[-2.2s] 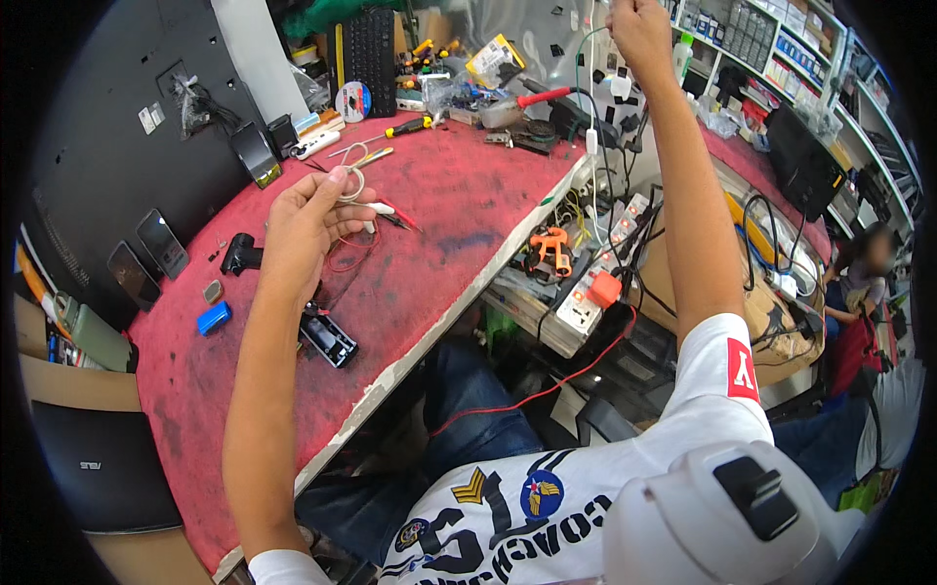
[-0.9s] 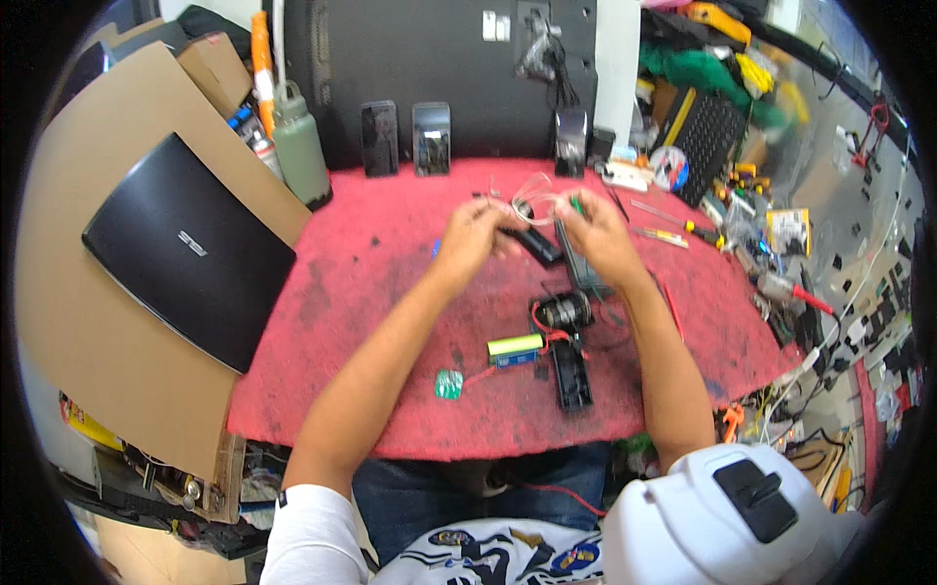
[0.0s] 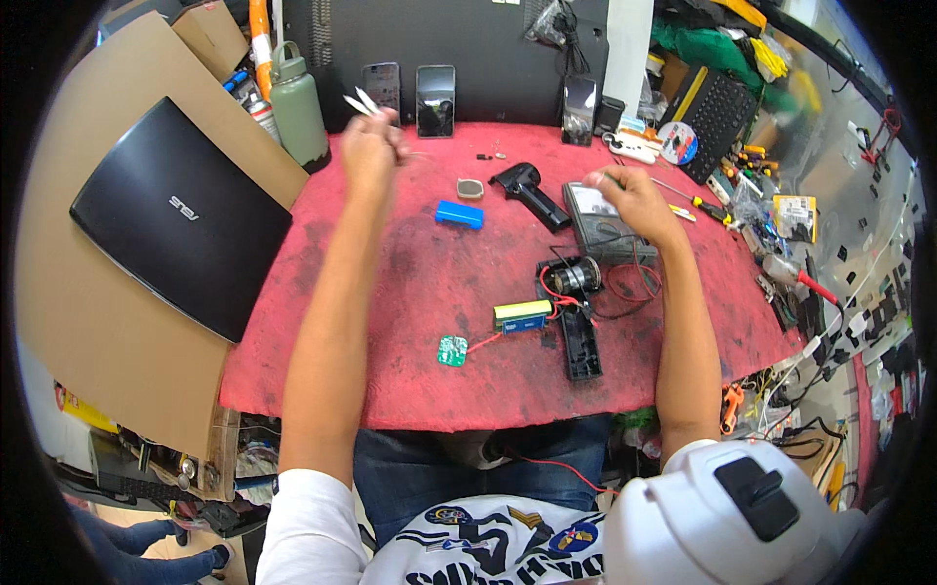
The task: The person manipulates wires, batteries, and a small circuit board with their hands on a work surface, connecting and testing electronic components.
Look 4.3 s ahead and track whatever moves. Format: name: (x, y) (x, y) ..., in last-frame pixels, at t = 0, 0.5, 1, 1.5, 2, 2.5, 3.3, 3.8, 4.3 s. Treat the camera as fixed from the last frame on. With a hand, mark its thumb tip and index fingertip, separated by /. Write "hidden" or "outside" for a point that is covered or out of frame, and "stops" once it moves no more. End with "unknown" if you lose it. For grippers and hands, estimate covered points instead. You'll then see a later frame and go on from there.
white alligator clip lead: (369, 111) (533, 249) (536, 243) (533, 243) (532, 246) (530, 242) (536, 250) (529, 248) (374, 252)
green alligator clip lead: (579, 209) (573, 230) (564, 237) (550, 252) (546, 254) (542, 251) (650, 273) (630, 240) (491, 57)
left hand: (386, 118)/(394, 110) (537, 281)/(531, 273) (539, 269)/(539, 265) (540, 265)/(539, 264) (540, 266)/(536, 263) (534, 262)/(529, 258) (529, 266)/(523, 266) (526, 265)/(521, 262) (403, 236)/(378, 240)
right hand: (591, 179)/(589, 189) (577, 241)/(568, 230) (573, 242)/(565, 235) (562, 250)/(561, 243) (559, 252)/(558, 246) (556, 251)/(551, 240) (702, 273)/(697, 266) (809, 210)/(795, 195) (539, 24)/(526, 21)

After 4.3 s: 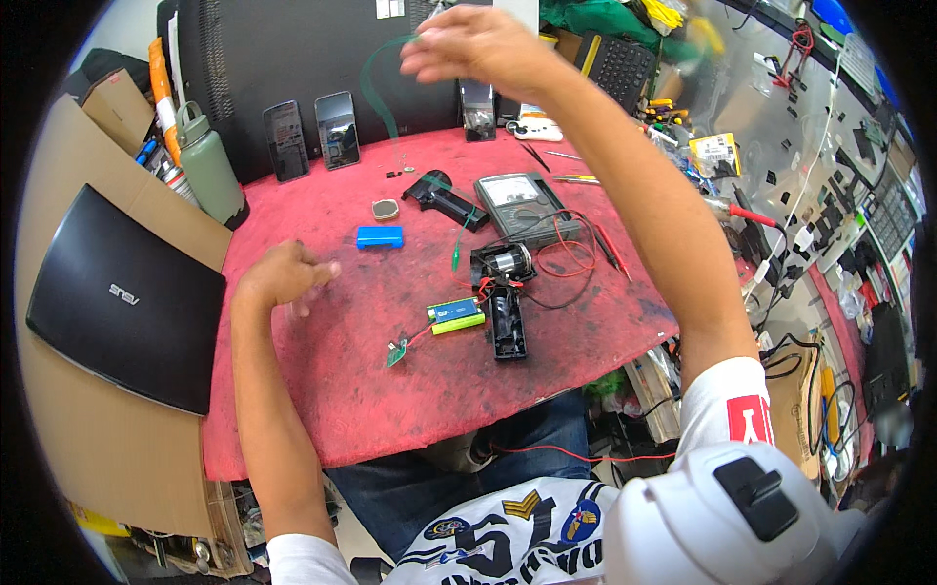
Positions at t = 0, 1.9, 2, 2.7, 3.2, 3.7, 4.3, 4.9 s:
white alligator clip lead: (310, 292) (285, 311) (285, 311) (285, 311) (285, 311) (286, 313) (470, 164) (472, 179)
green alligator clip lead: (375, 80) (456, 282) stops
red multimeter probe: (613, 252) (425, 202) (426, 203) (452, 189) (474, 207) stops
black multimeter probe: (603, 249) (603, 249) (603, 249) (582, 214) (566, 189) (519, 171) (523, 166) (518, 172)
left hand: (335, 270)/(313, 280) (411, 217)/(410, 216) (412, 218)/(411, 216) (409, 221)/(400, 212) (317, 217)/(305, 209) (294, 307)/(281, 306) (475, 170)/(467, 174) (476, 186)/(476, 191)
right hand: (423, 34)/(411, 33) (457, 211)/(455, 202) (457, 212)/(455, 202) (494, 167)/(494, 154) (565, 204)/(574, 200) (513, 172)/(506, 171) (500, 154)/(488, 165) (483, 183)/(476, 178)

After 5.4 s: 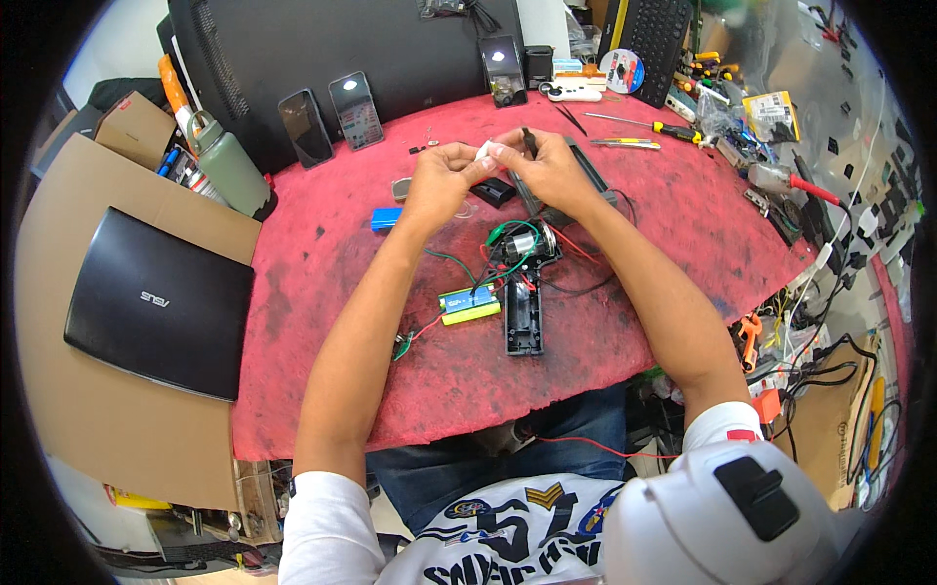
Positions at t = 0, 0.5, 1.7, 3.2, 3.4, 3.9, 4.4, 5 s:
white alligator clip lead: (482, 155) (466, 151) (397, 170) (515, 208) (516, 198) (534, 137) (539, 177) (533, 183)
black multimeter probe: (529, 143) (517, 153) (569, 124) hidden hidden hidden hidden (558, 165)
left hand: (492, 159)/(491, 157) (473, 157)/(476, 155) (261, 194)/(280, 188) (503, 259)/(504, 250) (504, 269)/(508, 256) (496, 300)/(502, 275) (503, 304)/(499, 278) (501, 308)/(502, 275)
right hand: (495, 144)/(492, 147) (497, 152)/(485, 145) (555, 132)/(563, 130) (520, 200)/(514, 194) (522, 206)/(517, 200) (522, 222)/(511, 209) (537, 252)/(528, 244) (521, 261)/(505, 253)

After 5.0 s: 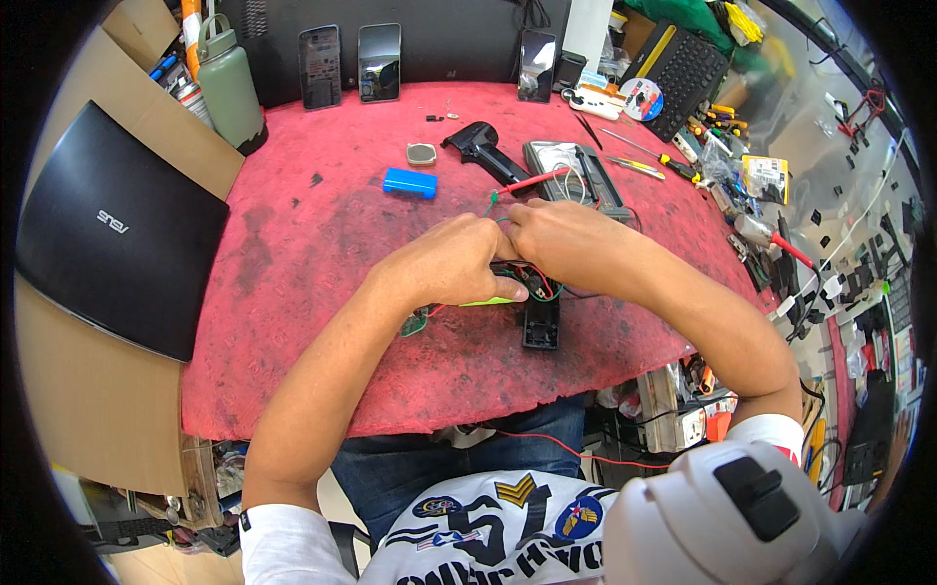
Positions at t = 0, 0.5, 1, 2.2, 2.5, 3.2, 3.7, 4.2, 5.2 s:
white alligator clip lead: (571, 183) (564, 196) (559, 197) (543, 187) (555, 184) (521, 174) stops
black multimeter probe: (581, 170) (581, 170) (581, 170) (581, 170) (581, 170) (581, 170) (571, 154) (514, 130) (516, 158)
left hand: (514, 297)/(517, 264) (520, 276)/(516, 246) (525, 240)/(517, 238) (511, 234)/(503, 246) (516, 235)/(504, 247) (479, 196)/(460, 212) (432, 172)/(416, 186) (435, 171)/(416, 184) (511, 268)/(499, 258)
right hand: (537, 254)/(523, 243) (585, 141)/(583, 125) (551, 250)/(544, 228) (546, 251)/(543, 241) (545, 252)/(541, 240) (631, 152)/(629, 150) (567, 158)/(576, 164) (517, 138)/(514, 142) (576, 282)/(582, 266)

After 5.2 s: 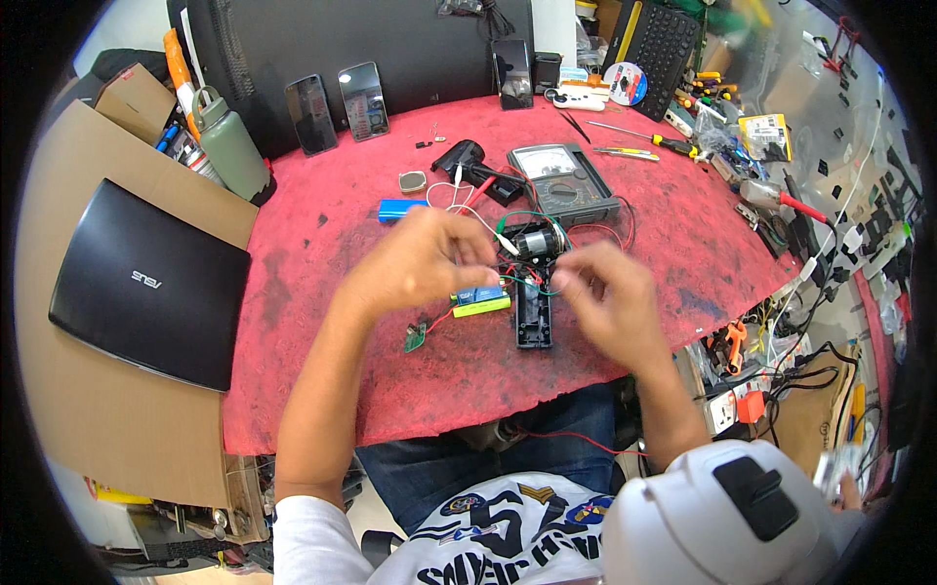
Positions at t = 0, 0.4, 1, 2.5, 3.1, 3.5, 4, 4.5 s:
left hand: (496, 277)/(486, 268) (505, 286)/(513, 264) (514, 282)/(521, 265) (511, 285)/(516, 271) (519, 284)/(526, 267) stops
right hand: (562, 280)/(567, 264) (530, 292)/(531, 280) (538, 293)/(539, 279) (585, 146)/(584, 141) (593, 142)/(596, 132) stops

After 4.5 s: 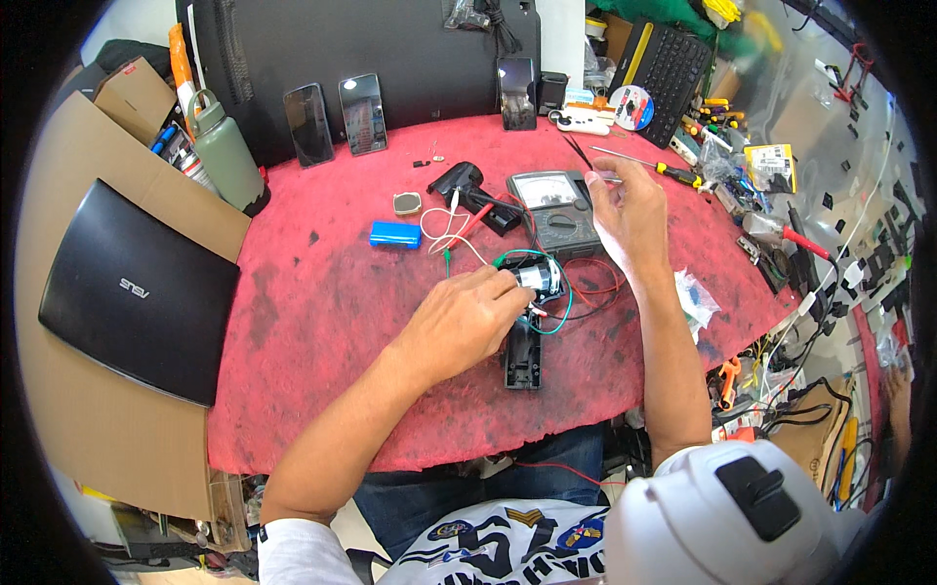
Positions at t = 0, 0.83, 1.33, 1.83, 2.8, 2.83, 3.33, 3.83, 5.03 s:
left hand: (514, 314)/(521, 297) (512, 314)/(519, 304) (513, 312)/(524, 296) (516, 316)/(526, 300) (515, 310)/(522, 298) (515, 310)/(522, 297) (513, 312)/(520, 299) (491, 278)/(492, 258) (479, 274)/(476, 269)
right hand: (593, 178)/(598, 166) (596, 188)/(593, 173) (592, 190)/(595, 175) (585, 195)/(592, 175) (580, 198)/(590, 175) (580, 198)/(590, 175) (581, 199)/(590, 176) (581, 197)/(587, 177) (555, 281)/(546, 255)

